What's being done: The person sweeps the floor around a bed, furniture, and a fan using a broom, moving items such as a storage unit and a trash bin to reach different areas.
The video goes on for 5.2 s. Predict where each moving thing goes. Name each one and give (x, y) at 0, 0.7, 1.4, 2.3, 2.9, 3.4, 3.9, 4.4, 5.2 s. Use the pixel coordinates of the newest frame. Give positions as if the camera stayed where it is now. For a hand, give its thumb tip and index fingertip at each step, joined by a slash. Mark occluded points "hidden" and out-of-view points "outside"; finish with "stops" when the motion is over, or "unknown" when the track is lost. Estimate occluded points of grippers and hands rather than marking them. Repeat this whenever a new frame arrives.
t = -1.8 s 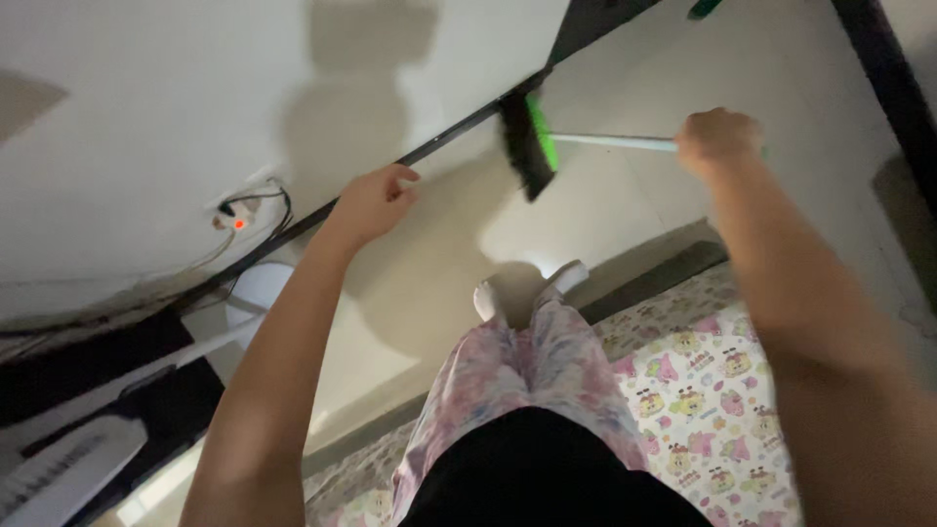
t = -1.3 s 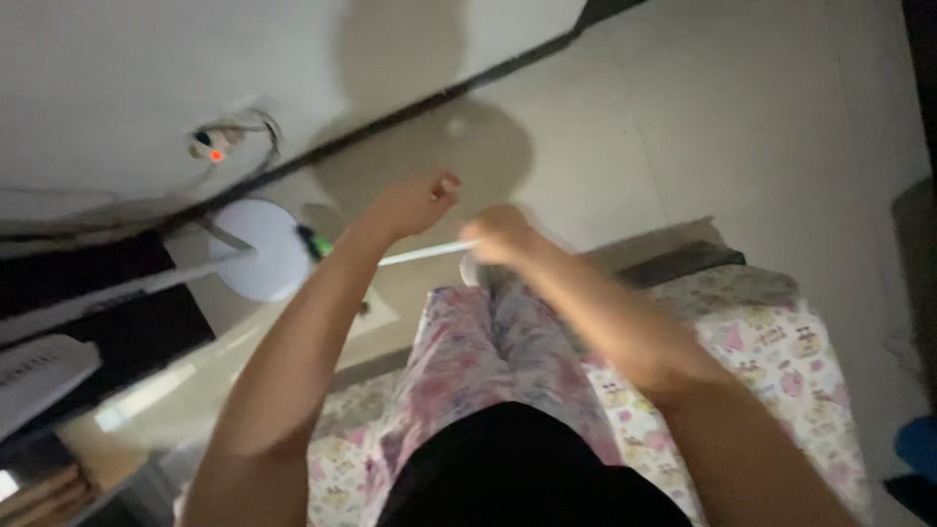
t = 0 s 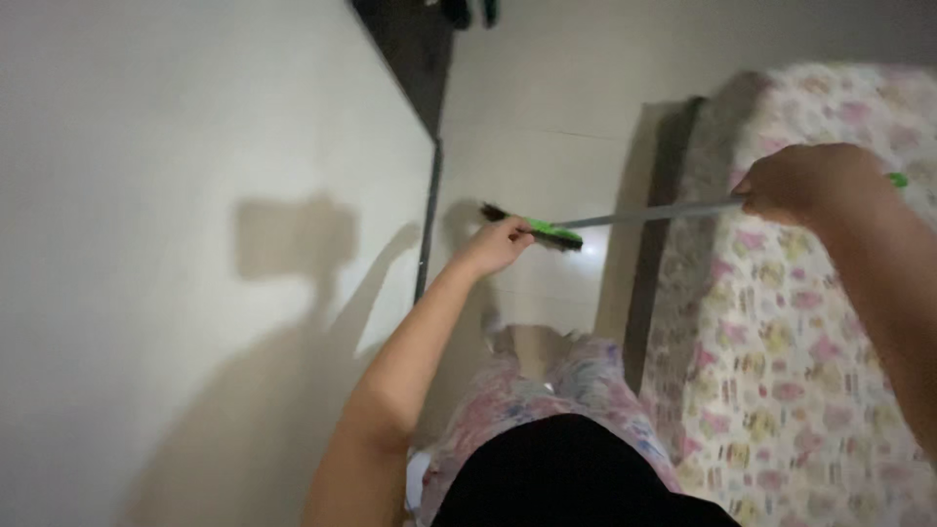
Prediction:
green broom with black bristles and pale handle: (651, 214) (644, 483) (642, 251) (814, 394) (931, 391) outside outside outside outside
left hand: (529, 238)/(527, 228) (667, 346)/(669, 327) (609, 144)/(611, 144) (736, 363)/(738, 352) (760, 343)/(768, 337) outside outside outside outside
right hand: (758, 212)/(752, 207) (703, 490)/(701, 492) (645, 268)/(657, 265) (870, 392)/(872, 389) outside outside outside outside outside

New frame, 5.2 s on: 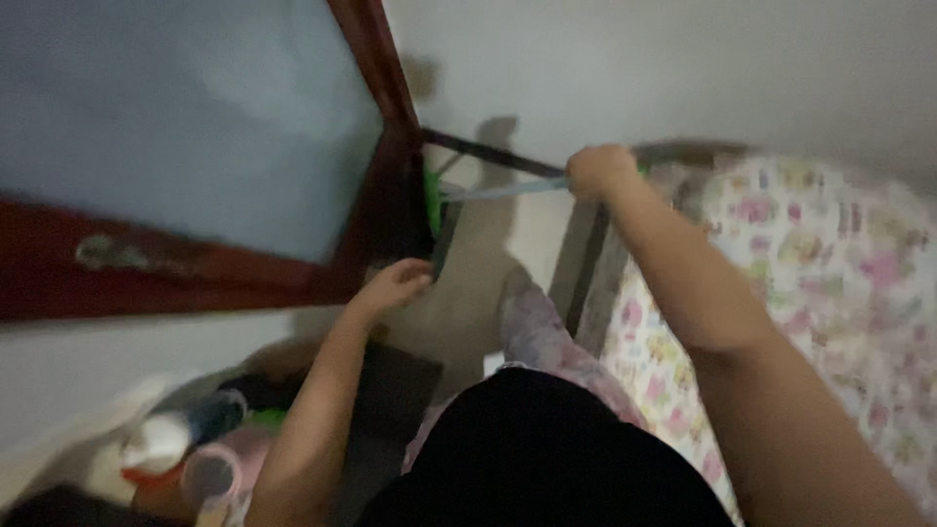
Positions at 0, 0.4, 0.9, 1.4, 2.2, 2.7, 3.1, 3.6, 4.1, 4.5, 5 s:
green broom with black bristles and pale handle: (505, 190) (517, 156) (604, 225) (258, 394) outside (128, 390) outside outside outside outside outside
left hand: (428, 276)/(428, 266) (451, 194)/(448, 192) (503, 143)/(512, 147) (169, 330)/(191, 331) (192, 351)/(204, 358) (167, 382)/(174, 390) (155, 361)/(166, 370) (144, 414)/(152, 419) (123, 445)/(124, 446) outside outside
right hand: (586, 181)/(584, 177) (560, 163)/(564, 169) (649, 252)/(649, 259) (236, 475)/(246, 471) outside (49, 439)/(63, 437) outside outside outside outside outside

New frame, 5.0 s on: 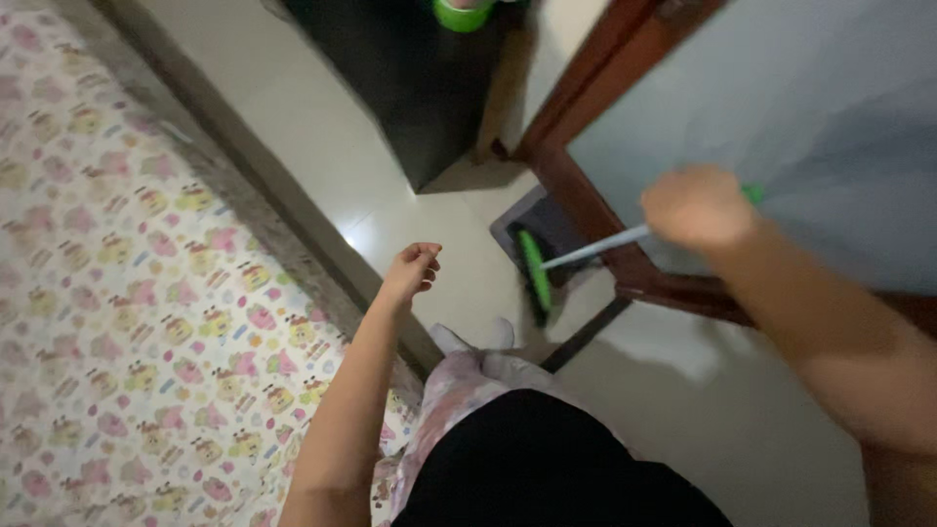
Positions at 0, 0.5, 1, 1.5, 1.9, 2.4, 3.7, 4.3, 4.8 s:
green broom with black bristles and pale handle: (600, 246) (504, 256) (480, 205) (521, 211) (498, 209) (449, 228) (474, 319) (275, 91) (339, 161)
left hand: (431, 249)/(436, 251) (387, 277)/(393, 276) (379, 282)/(385, 279) (390, 285)/(396, 281) (381, 299)/(388, 295) (372, 299)/(378, 295) (345, 286)/(352, 279) (304, 233)/(309, 227) (294, 179)/(306, 193)
right hand: (664, 217)/(666, 217) (527, 271)/(528, 264) (544, 167)/(551, 168) (543, 238)/(546, 231) (533, 205)/(537, 201) (482, 221)/(487, 220) (460, 273)/(461, 270) (337, 117)/(332, 104) (366, 167)/(370, 160)

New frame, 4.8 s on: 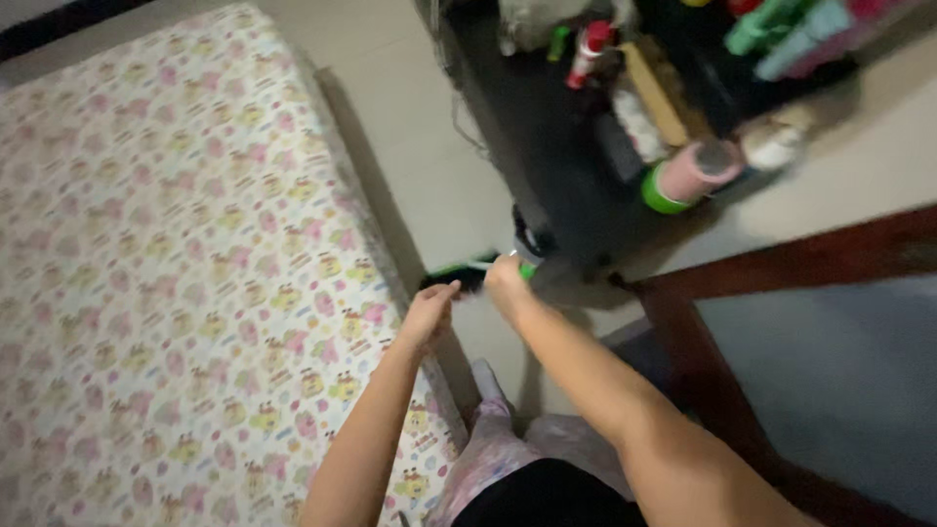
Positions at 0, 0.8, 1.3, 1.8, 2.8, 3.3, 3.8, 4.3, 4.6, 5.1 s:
green broom with black bristles and pale handle: (480, 266) (702, 378) (696, 349) (686, 341) (592, 334) (544, 323) (458, 209) (462, 175) (491, 186) (523, 212)
brown stick broom: (658, 253) (658, 253) (646, 239) (595, 280) (489, 318) (435, 282) (404, 278) (505, 305) (586, 316) hidden
left hand: (453, 283)/(456, 296) (604, 295)/(592, 286) (628, 260)/(616, 258) (556, 289)/(546, 297) (456, 301)/(452, 301) (403, 265)/(398, 273) (389, 281)/(385, 286) (489, 306)/(486, 302) (555, 310)/(554, 311) (617, 261)/(610, 258)
right hand: (504, 279)/(507, 273) (743, 417)/(745, 421) (702, 406)/(707, 405) (698, 398)/(702, 400) (617, 350)/(619, 347) (588, 324)/(590, 320) (497, 255)/(493, 252) (528, 212)/(517, 193) (560, 235)/(541, 216) (599, 248)/(572, 232)

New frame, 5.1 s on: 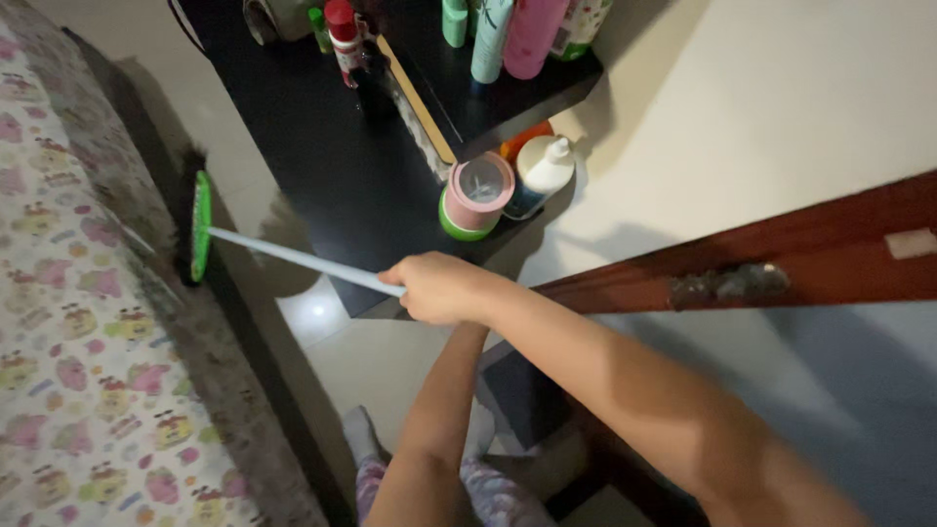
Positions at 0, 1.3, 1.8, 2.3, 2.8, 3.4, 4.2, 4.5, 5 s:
green broom with black bristles and pale handle: (305, 259) (327, 318) (260, 339) (291, 382) (417, 518) (289, 248) (202, 169) (311, 262) (192, 133)
left hand: (484, 280)/(479, 276) (305, 412)/(298, 415) (247, 401)/(245, 393) (238, 436)/(240, 431) outside (199, 479)/(213, 460) (212, 291)/(222, 284) (205, 298)/(216, 290) (174, 302)/(192, 296)
right hand: (406, 297)/(378, 276) (410, 320)/(417, 312) (285, 294)/(281, 286) (254, 320)/(264, 318) (418, 467)/(417, 463) (284, 196)/(284, 186) (207, 88)/(212, 89) (324, 214)/(334, 214) (248, 133)/(263, 131)

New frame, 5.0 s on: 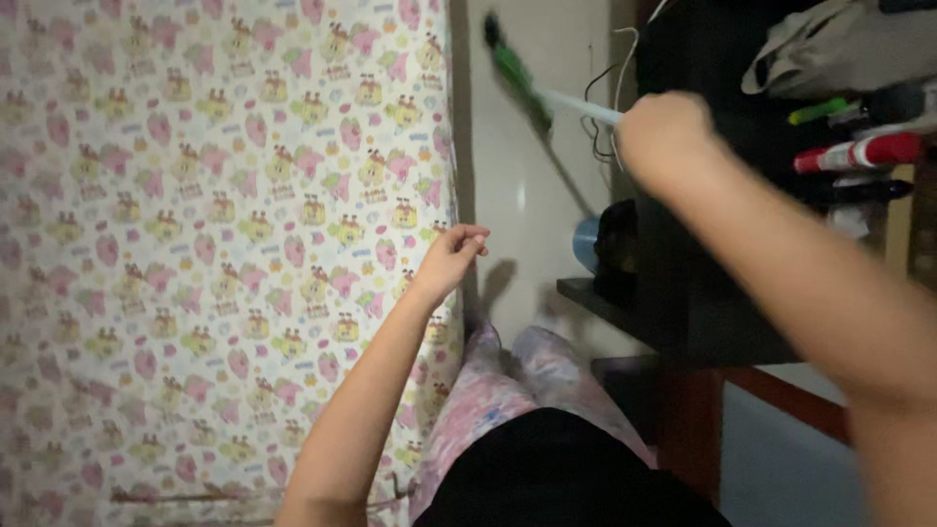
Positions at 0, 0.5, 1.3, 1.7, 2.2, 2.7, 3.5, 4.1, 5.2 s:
green broom with black bristles and pale handle: (583, 108) (564, 268) (543, 131) (598, 118) (578, 340) (547, 199) (528, 324) (540, 202) (545, 131)
left hand: (480, 239)/(487, 235) (529, 228)/(536, 230) (485, 228)/(492, 223) (484, 229)/(489, 212) (512, 233)/(508, 244) (476, 202)/(486, 204) (483, 200)/(498, 204) (476, 212)/(498, 213) (567, 115)/(548, 93)
right hand: (642, 140)/(645, 139) (595, 265)/(597, 259) (572, 152)/(575, 149) (652, 124)/(653, 125) (591, 286)/(592, 283) (567, 193)/(568, 191) (564, 225)/(564, 221) (563, 148)/(564, 146) (538, 26)/(538, 15)

